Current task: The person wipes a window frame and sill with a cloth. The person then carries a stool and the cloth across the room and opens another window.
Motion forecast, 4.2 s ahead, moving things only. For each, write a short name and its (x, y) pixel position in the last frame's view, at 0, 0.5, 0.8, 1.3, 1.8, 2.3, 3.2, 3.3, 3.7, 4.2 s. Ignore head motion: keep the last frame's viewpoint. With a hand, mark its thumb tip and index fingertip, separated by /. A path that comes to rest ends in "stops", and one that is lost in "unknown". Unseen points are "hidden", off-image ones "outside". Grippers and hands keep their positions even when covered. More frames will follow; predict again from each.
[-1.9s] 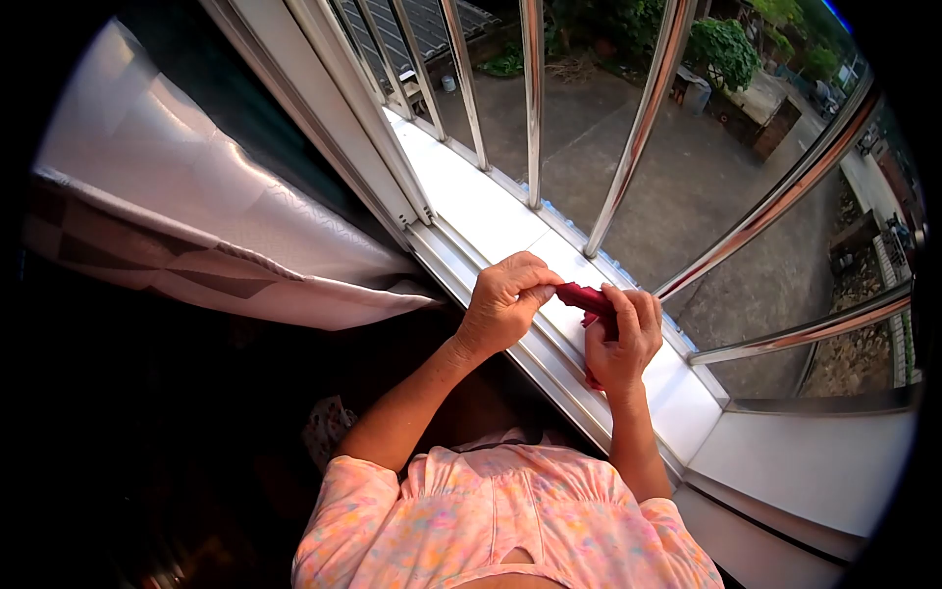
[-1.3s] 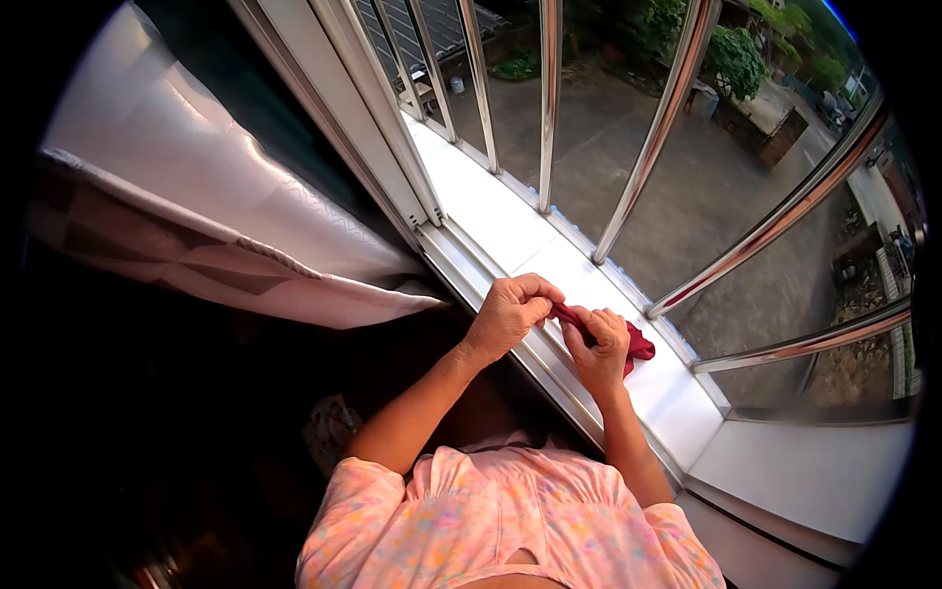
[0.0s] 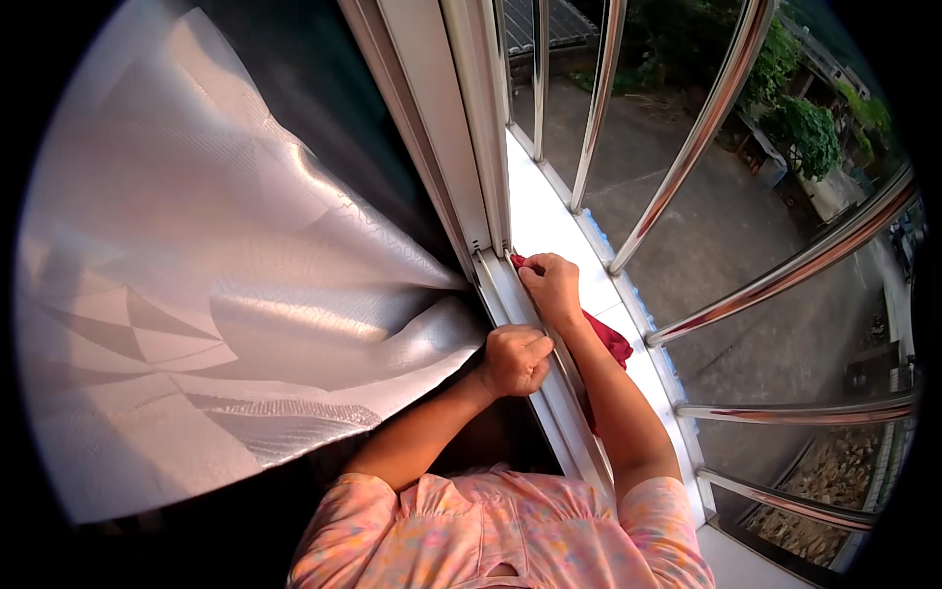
dark red cloth: (605, 337) (577, 346) (582, 355) (590, 316) (588, 365) (588, 308) (594, 317) (593, 314) (591, 312) (608, 331)
right hand: (524, 272)/(525, 265) (530, 267)/(522, 256) (538, 283)/(529, 266) (520, 253)/(519, 250) (532, 286)/(524, 284) (516, 251)/(519, 235) (530, 286)/(519, 268) (527, 282)/(517, 263) (529, 283)/(522, 277) (536, 295)/(531, 286)

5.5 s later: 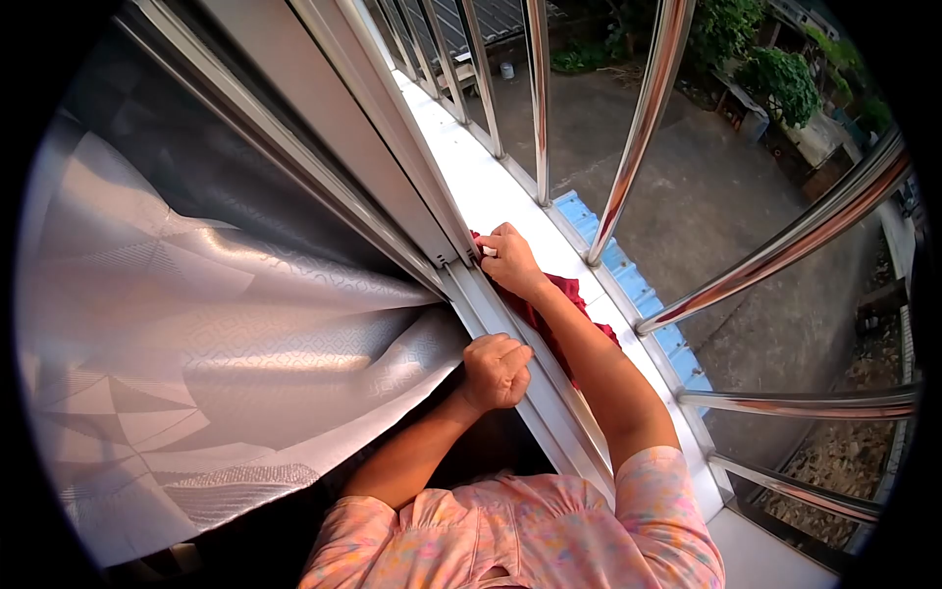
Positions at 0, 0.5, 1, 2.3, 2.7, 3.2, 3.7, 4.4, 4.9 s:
dark red cloth: (561, 294) (526, 307) (531, 310) (532, 265) (530, 301) (528, 300) (522, 291) (531, 295) (525, 243)
right hand: (489, 256)/(474, 237) (486, 259)/(472, 253) (488, 250)/(482, 246) (475, 230)/(466, 227) (486, 244)/(478, 245) (483, 239)/(479, 240) (478, 231)/(474, 232) (486, 248)/(482, 244) (461, 210)/(462, 208)

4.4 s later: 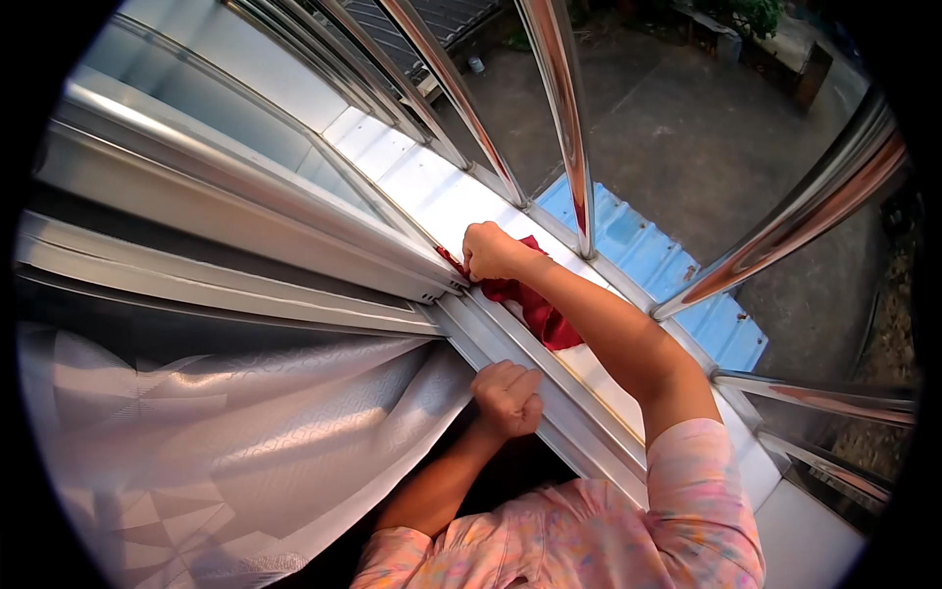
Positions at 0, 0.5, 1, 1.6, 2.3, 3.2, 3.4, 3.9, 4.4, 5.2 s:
dark red cloth: (533, 305) (515, 251) (549, 318) (548, 307) (541, 334) (582, 308) stops
right hand: (474, 270)/(470, 266) (439, 237)/(440, 234) (516, 314)/(513, 306) (539, 279)/(530, 275) (501, 328)/(494, 299) (479, 316)/(477, 309) (485, 323)/(476, 312) (472, 313)/(464, 301) (469, 310)/(478, 305) (473, 318)/(472, 305)

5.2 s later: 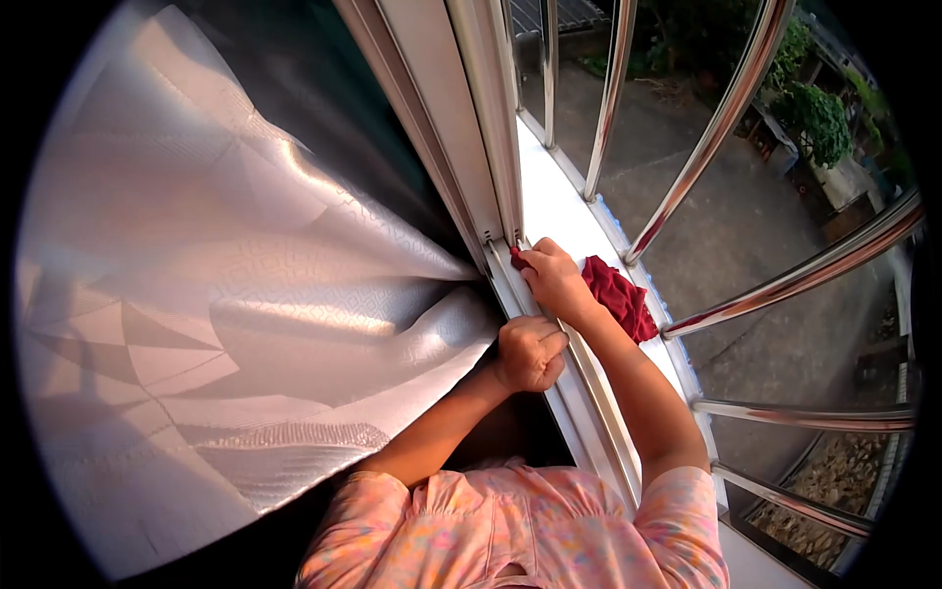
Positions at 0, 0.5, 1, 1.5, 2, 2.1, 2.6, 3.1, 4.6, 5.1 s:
dark red cloth: (615, 296) (616, 296) (613, 295) (614, 296) (617, 297) (618, 297) (613, 298) (602, 294) (569, 296) (609, 289)
right hand: (521, 271)/(524, 259) (532, 278)/(527, 272) (521, 265)/(515, 263) (528, 275)/(525, 277) (545, 308)/(545, 309) (540, 298)/(540, 301) (518, 265)/(514, 260) (503, 263)/(494, 257) (557, 284)/(542, 266) (626, 266)/(617, 246)

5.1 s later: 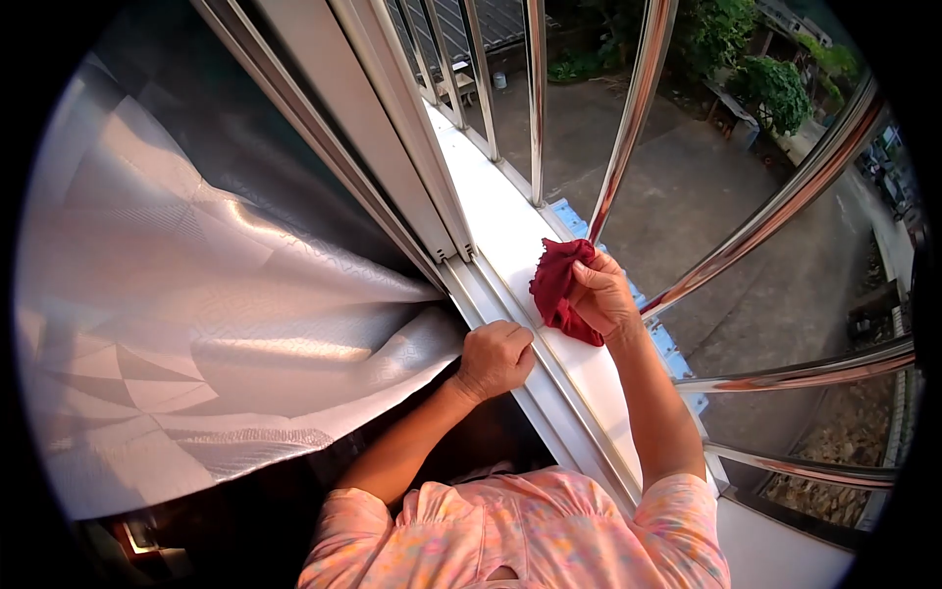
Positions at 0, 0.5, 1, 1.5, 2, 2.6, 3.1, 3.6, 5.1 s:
dark red cloth: (559, 287) (589, 277) (612, 311) (600, 313) (553, 329) (587, 348) (557, 319) (542, 302) (560, 326)
left hand: (527, 345)/(524, 343) (570, 313)/(561, 302) (578, 333)/(590, 315) (567, 310)/(585, 287) (535, 294)/(527, 291) (503, 315)/(500, 301) (532, 378)/(540, 371) stops
right hand: (572, 262)/(562, 245) (621, 248)/(619, 228) (633, 265)/(633, 257) (632, 324)/(634, 293) (569, 326)/(578, 305) (516, 336)/(515, 303) (474, 302)/(468, 294) (460, 290)/(451, 288) (494, 341)/(484, 327)

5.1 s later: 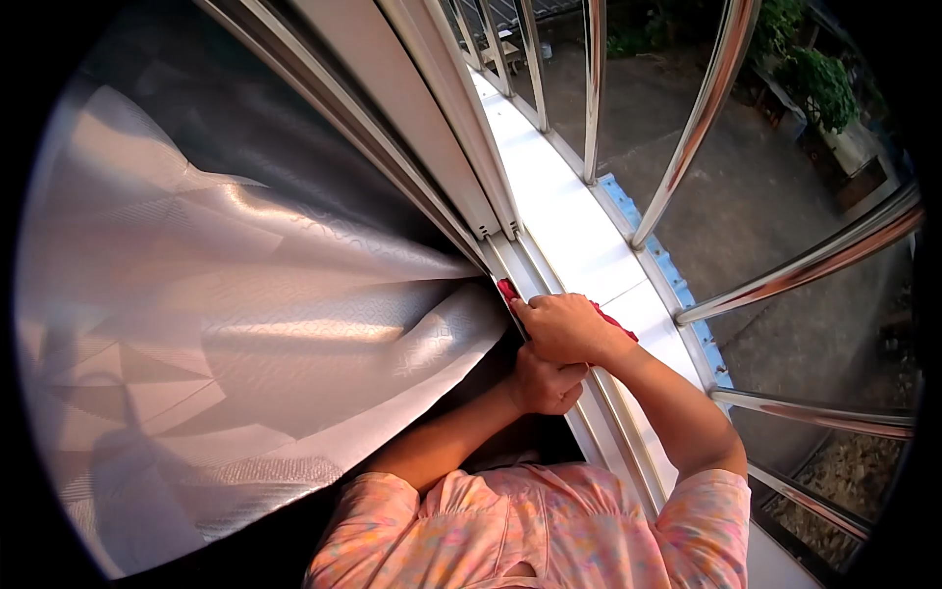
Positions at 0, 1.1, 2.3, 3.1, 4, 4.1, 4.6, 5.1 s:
dark red cloth: (606, 320) (600, 305) (522, 272) (612, 399) (517, 250) (518, 254) (514, 258) (507, 224)
left hand: (571, 375)/(582, 370) (575, 378)/(572, 373) (575, 379)/(575, 374) (550, 337)/(558, 336) (559, 320)/(562, 319) stops
right hand: (536, 330)/(525, 313) (530, 283)/(514, 255) (539, 306)/(527, 291) (573, 363)/(568, 350) (516, 223)/(528, 220) (517, 225)/(528, 224) (516, 218)/(530, 219) (502, 190)/(524, 185)

